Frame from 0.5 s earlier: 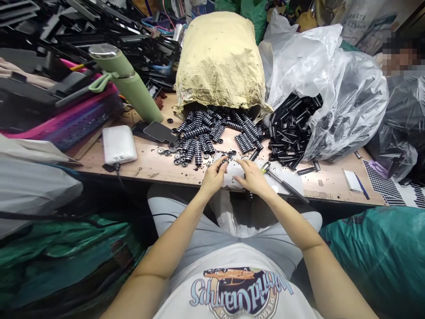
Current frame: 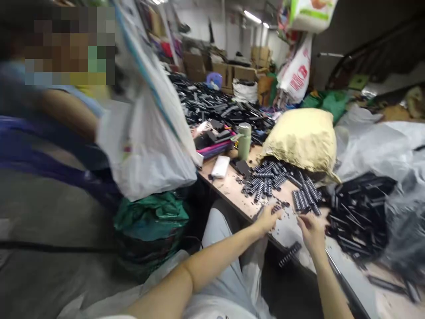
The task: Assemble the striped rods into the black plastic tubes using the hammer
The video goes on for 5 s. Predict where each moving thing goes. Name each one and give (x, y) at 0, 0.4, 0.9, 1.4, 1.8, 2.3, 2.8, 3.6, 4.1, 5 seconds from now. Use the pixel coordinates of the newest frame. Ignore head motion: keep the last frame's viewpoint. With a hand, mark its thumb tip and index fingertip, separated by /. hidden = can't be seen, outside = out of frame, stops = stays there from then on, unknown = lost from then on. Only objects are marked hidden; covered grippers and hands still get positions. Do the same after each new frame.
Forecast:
small hammer with yellow-green head: (337, 273) (337, 273) (337, 273) (337, 273) (337, 273) (330, 261) (326, 259) (332, 247) (323, 246) hidden
black plastic tube: (303, 223) (296, 231) (305, 238) (299, 237) (298, 235) (300, 232) (300, 234) (295, 236) hidden hidden
striped rod: hidden (291, 221) (301, 236) (295, 236) (293, 233) hidden hidden hidden hidden hidden
black plastic tube: (386, 284) (386, 284) (386, 284) (386, 284) (386, 284) (386, 284) (386, 284) (386, 284) (386, 284) (316, 237)
striped rod: (262, 191) (262, 191) (262, 191) (262, 191) (262, 191) (262, 191) (262, 191) (262, 191) (262, 191) (305, 224)
left hand: (285, 209)/(283, 210) (303, 231)/(298, 224) (313, 223)/(314, 227) (309, 219)/(308, 226) (306, 218)/(305, 227) (297, 235)/(305, 231) (298, 239)/(305, 233) (316, 259)/(319, 242) (310, 248)/(317, 243) (315, 230)/(307, 224)
right hand: (296, 216)/(295, 217) (286, 239)/(303, 215) (294, 253)/(317, 223) (287, 253)/(308, 217) (285, 249)/(307, 217) (314, 252)/(328, 242) (327, 261)/(323, 269) (337, 254)/(331, 266) (323, 252)/(321, 261) (337, 234)/(331, 229)

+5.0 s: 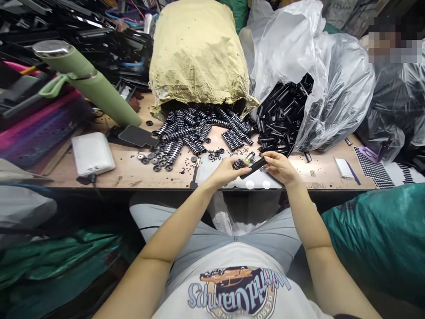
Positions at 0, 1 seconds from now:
black plastic tube: (254, 167) (239, 171)
striped rod: (240, 164) (234, 173)
left hand: (248, 164)/(242, 161) (241, 152)/(242, 159)
right hand: (264, 157)/(260, 155) (231, 191)/(238, 152)

